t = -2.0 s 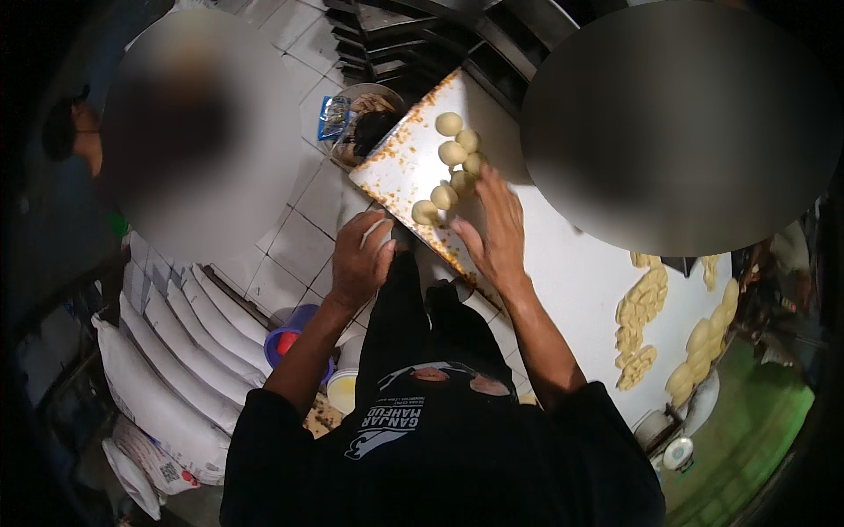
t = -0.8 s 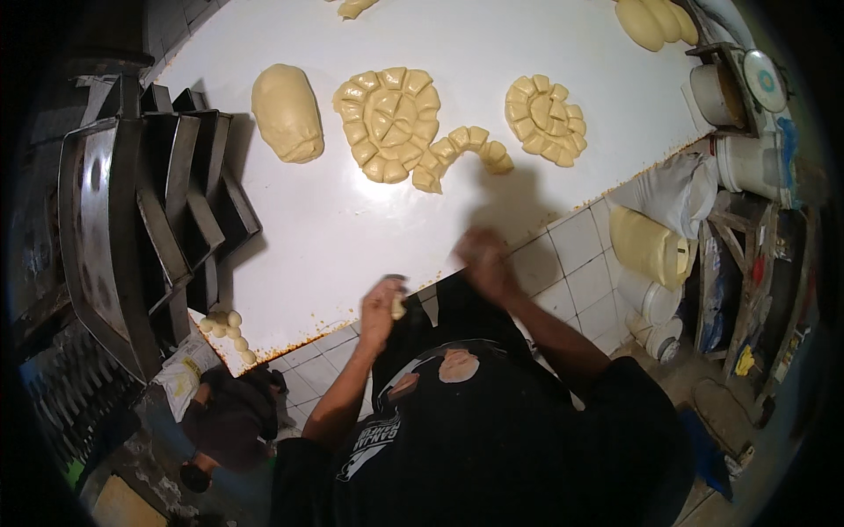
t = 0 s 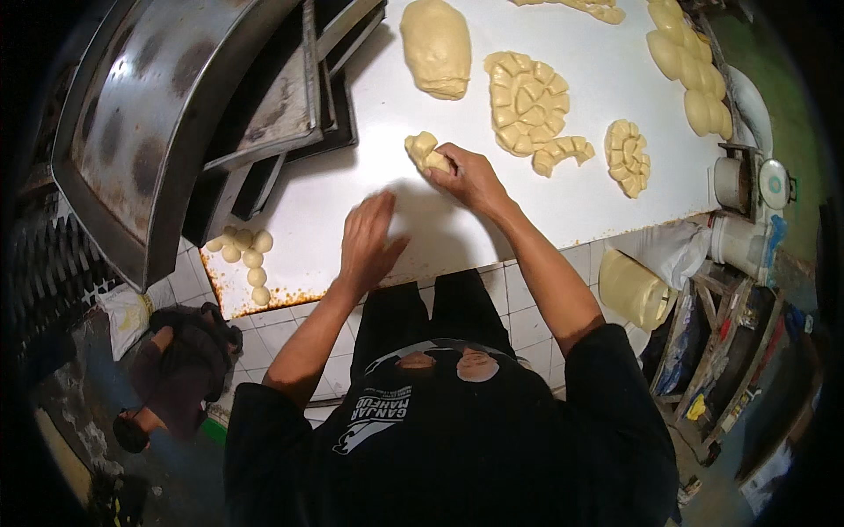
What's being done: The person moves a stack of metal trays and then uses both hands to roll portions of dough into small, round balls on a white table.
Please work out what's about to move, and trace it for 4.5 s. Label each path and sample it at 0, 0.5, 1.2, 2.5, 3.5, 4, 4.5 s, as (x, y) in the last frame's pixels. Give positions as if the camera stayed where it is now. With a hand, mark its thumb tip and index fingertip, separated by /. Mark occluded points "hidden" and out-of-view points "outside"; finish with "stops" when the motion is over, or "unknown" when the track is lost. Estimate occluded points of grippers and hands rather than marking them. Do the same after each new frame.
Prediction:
left hand: (406, 236)/(399, 194) (405, 221)/(400, 207) (388, 212)/(378, 212) (393, 258)/(387, 253) (376, 252)/(366, 248) (356, 270)/(353, 265) (359, 242)/(339, 233)
right hand: (434, 172)/(440, 162) (431, 216)/(445, 199) (423, 207)/(433, 195) (430, 238)/(440, 230) (452, 201)/(456, 189) (428, 221)/(430, 215) (383, 221)/(389, 212)

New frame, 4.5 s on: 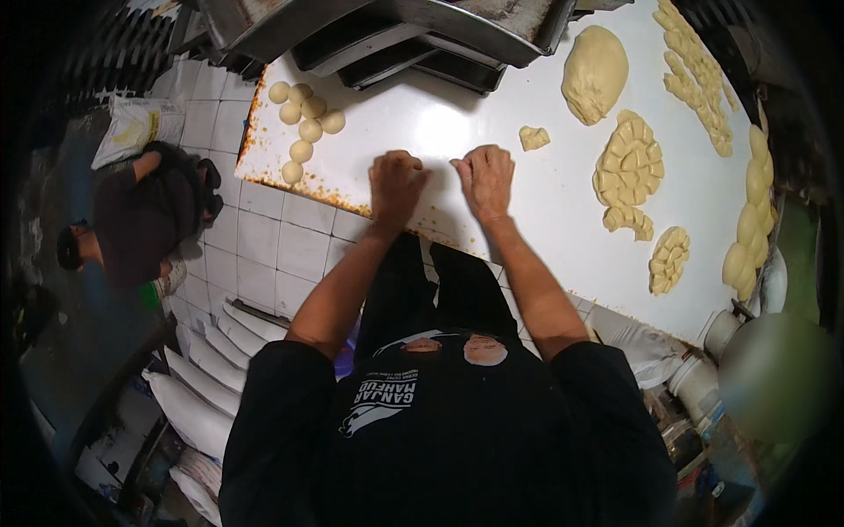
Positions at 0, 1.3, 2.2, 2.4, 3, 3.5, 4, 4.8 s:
small dough portion: (400, 169) (268, 120) stops
small dough portion: (534, 137) (534, 137) (439, 199) (399, 210) (414, 200) (427, 191) (536, 148) hidden
small dough portion: hidden hidden (597, 209) (519, 243) hidden hidden hidden hidden
left hand: (421, 183)/(411, 163) (314, 152)/(286, 125) (434, 203)/(434, 191) (402, 205)/(404, 188) (455, 199)/(455, 191) (434, 194)/(440, 185) (531, 160)/(518, 152) (443, 209)/(438, 205)
right hand: (457, 179)/(468, 175) (441, 213)/(448, 199) (573, 212)/(580, 220) (505, 246)/(513, 246) (484, 195)/(502, 188) (517, 204)/(525, 197) (520, 214)/(528, 210) (470, 209)/(483, 208)

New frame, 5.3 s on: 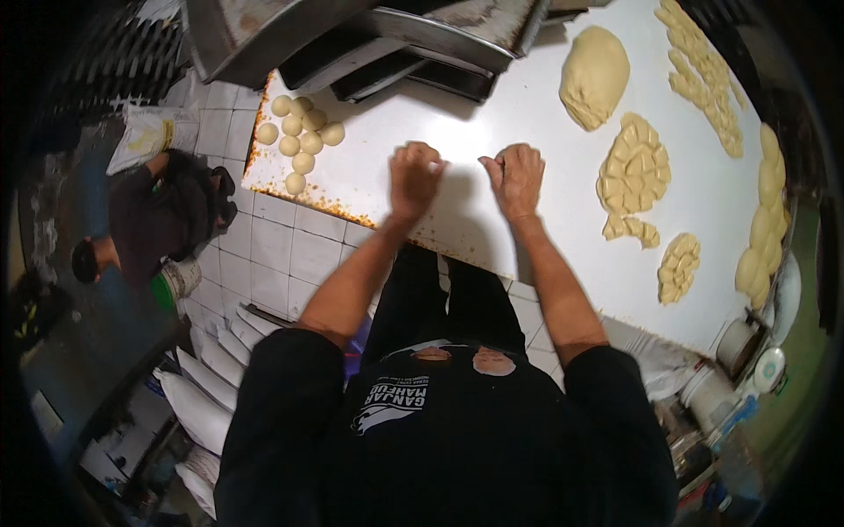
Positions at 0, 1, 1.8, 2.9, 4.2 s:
small dough portion: hidden (302, 161) (280, 165) stops
small dough portion: hidden hidden (626, 227) (489, 224) hidden
small dough portion: hidden hidden (610, 223) (452, 213) (560, 204)
left hand: (442, 175)/(435, 172) (269, 161)/(256, 155) (541, 226)/(543, 204) (441, 226)/(453, 200) (565, 203)/(566, 192)
right hand: (480, 178)/(498, 175) (298, 186)/(298, 167) (593, 242)/(608, 232) (490, 226)/(495, 216) (556, 232)/(569, 234)

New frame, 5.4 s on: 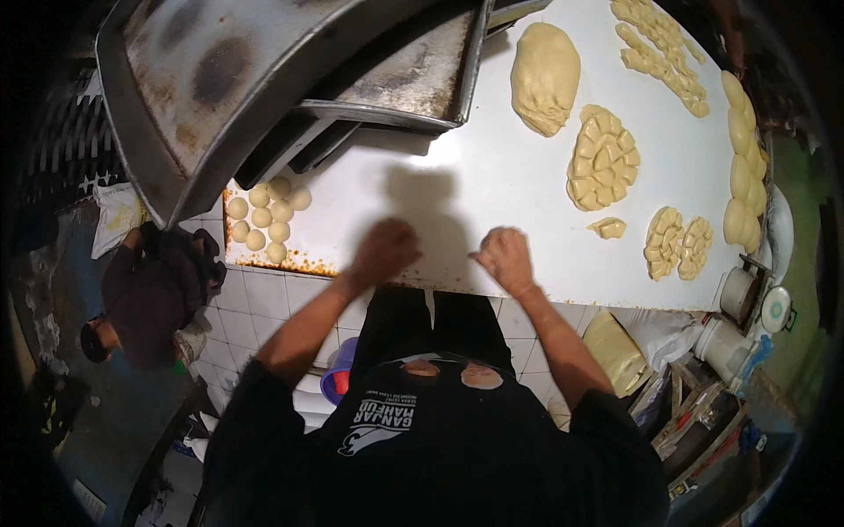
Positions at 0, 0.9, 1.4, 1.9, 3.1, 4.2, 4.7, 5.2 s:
small dough portion: hidden hidden hidden hidden (395, 246) (363, 190) (348, 179) (348, 179)
small dough portion: (603, 228) (603, 228) (603, 228) (603, 228) (603, 228) (603, 228) (603, 228) (585, 226)
left hand: (425, 241)/(420, 234) (428, 236)/(421, 233) (398, 253)/(398, 244) (402, 217)/(395, 211) (400, 262)/(387, 236) (363, 242)/(356, 229) (450, 247)/(449, 226) (570, 225)/(577, 213)
right hand: (467, 248)/(478, 239) (462, 231)/(471, 216) (506, 203)/(508, 201) (454, 211)/(466, 203) (351, 205)/(351, 178) (356, 206)/(366, 168) (529, 267)/(534, 262) (603, 236)/(605, 229)

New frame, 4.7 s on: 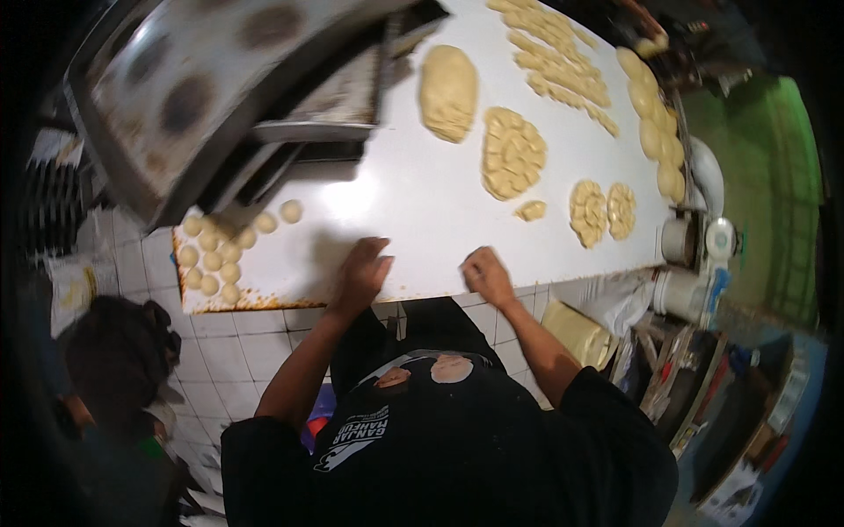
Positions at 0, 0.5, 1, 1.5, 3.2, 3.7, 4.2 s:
small dough portion: (537, 208) (541, 222) hidden hidden hidden (449, 224) (309, 212)
small dough portion: (525, 212) (508, 220) hidden hidden hidden (353, 270) hidden
left hand: (389, 262)/(385, 242) (494, 222)/(498, 210) (412, 266)/(402, 258) (385, 257)/(388, 246) (395, 254)/(386, 252) (372, 271)/(369, 259) (329, 288)/(316, 272)
right hand: (465, 268)/(469, 262) (528, 225)/(528, 220) (428, 245)/(434, 240) (442, 261)/(453, 251) (420, 240)/(428, 230) (449, 233)/(444, 211) (365, 262)/(366, 247)

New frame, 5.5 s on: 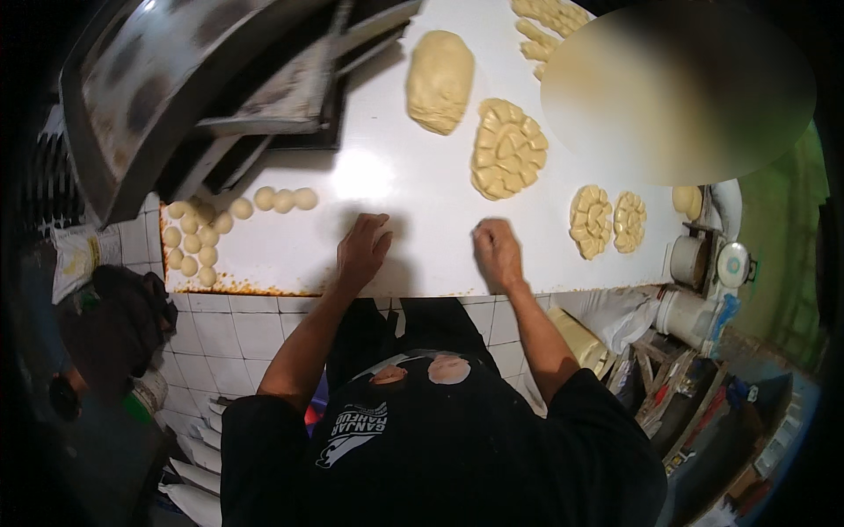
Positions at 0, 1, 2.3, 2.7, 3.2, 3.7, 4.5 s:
small dough portion: (502, 188) (454, 276) (352, 243) (412, 115) hidden hidden (325, 253)
small dough portion: hidden hidden (461, 110) (446, 135) (429, 166) (413, 196) (432, 221)
left hand: (388, 235)/(384, 218) (362, 280)/(371, 254) (368, 239)/(359, 225) (422, 131)/(419, 123) (363, 269)/(357, 258) (358, 231)/(351, 230) (340, 257)/(333, 249)
right hand: (478, 236)/(481, 232) (456, 273)/(466, 261) (456, 121)/(461, 114) (405, 286)/(410, 271) (395, 256)/(401, 247) (388, 214)/(401, 207) (418, 220)/(419, 206)

